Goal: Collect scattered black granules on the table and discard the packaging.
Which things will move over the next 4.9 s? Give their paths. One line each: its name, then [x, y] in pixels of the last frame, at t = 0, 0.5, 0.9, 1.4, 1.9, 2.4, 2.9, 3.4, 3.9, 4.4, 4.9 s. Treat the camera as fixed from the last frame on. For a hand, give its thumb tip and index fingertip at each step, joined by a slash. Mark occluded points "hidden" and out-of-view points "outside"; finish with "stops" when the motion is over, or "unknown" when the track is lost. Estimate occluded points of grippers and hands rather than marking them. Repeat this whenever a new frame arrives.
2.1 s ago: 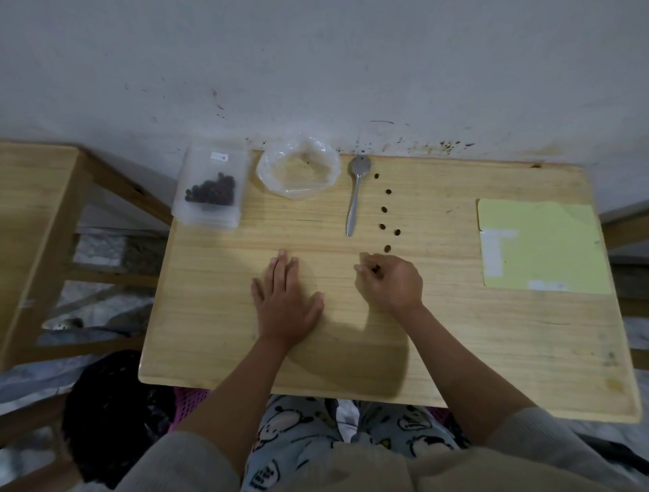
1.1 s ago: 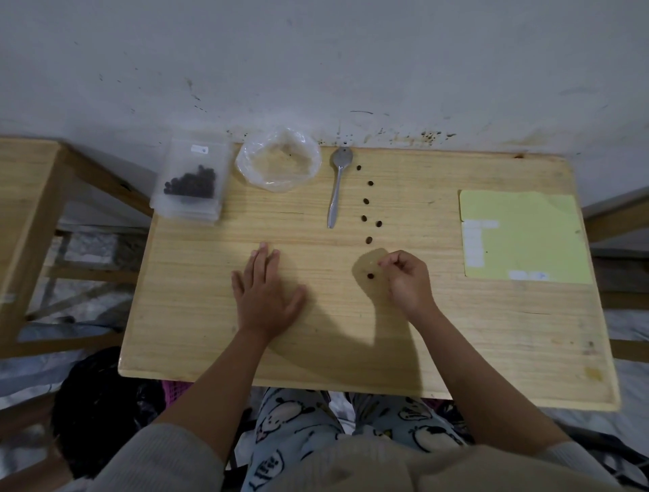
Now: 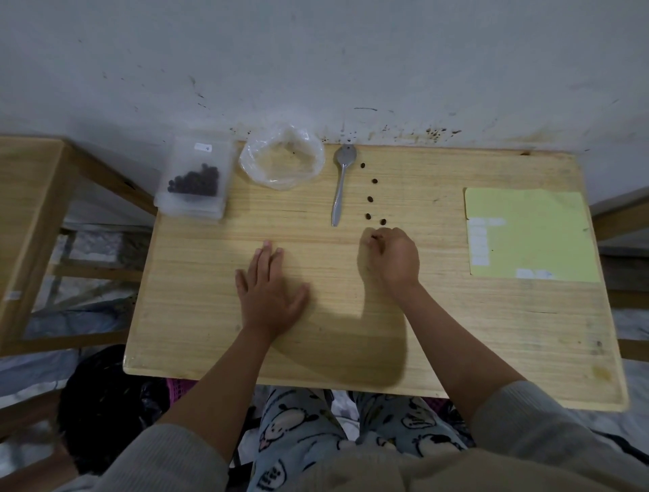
handful of black granules: hidden [404, 247] [398, 237] [392, 225] [387, 214] [392, 209] [387, 200] [381, 200] [385, 192] [389, 183] [401, 186]
left hand: [307, 283]/[279, 251] [309, 281]/[280, 252] [348, 255]/[310, 229] stops
right hand: [377, 237]/[374, 237] [405, 237]/[399, 246] [379, 221]/[387, 216] [385, 214]/[385, 219] [367, 210]/[374, 218] [382, 199]/[381, 208] [378, 190]/[372, 201] [368, 195]/[371, 200] [389, 185]/[377, 191] [376, 176]/[378, 181] [378, 179]/[379, 182]

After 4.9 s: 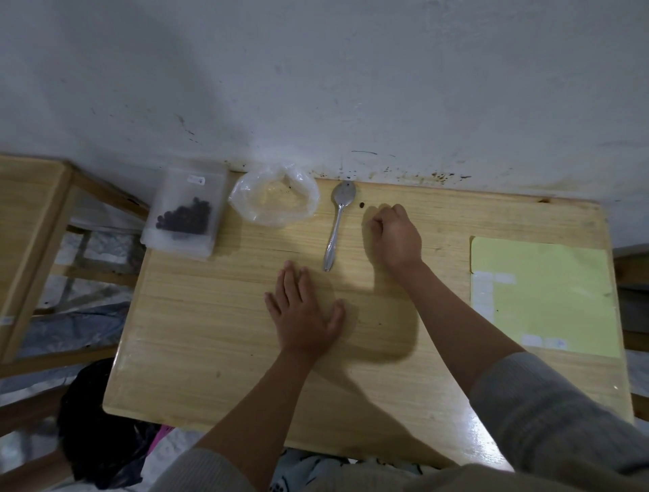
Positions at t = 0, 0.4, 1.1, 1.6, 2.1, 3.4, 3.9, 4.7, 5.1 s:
handful of black granules: [400, 233] [410, 237] hidden hidden hidden [374, 208] [385, 208] hidden hidden
clear plastic bag: [274, 196] [274, 196] [274, 196] [274, 196] [274, 196] [274, 196] [274, 196] [274, 196] [294, 202]
left hand: [340, 301]/[304, 274] [341, 302]/[304, 275] [341, 302]/[304, 274] [341, 302]/[303, 274] [341, 303]/[304, 274] [341, 302]/[304, 274] [342, 302]/[304, 274] [260, 205]/[252, 183] [252, 211]/[269, 207]
right hand: [376, 221]/[378, 222] [409, 230]/[407, 232] [372, 208]/[403, 218] [389, 204]/[397, 225] [385, 229]/[387, 244] [352, 206]/[364, 205] [375, 204]/[373, 215] [316, 200]/[300, 213] [327, 202]/[307, 216]

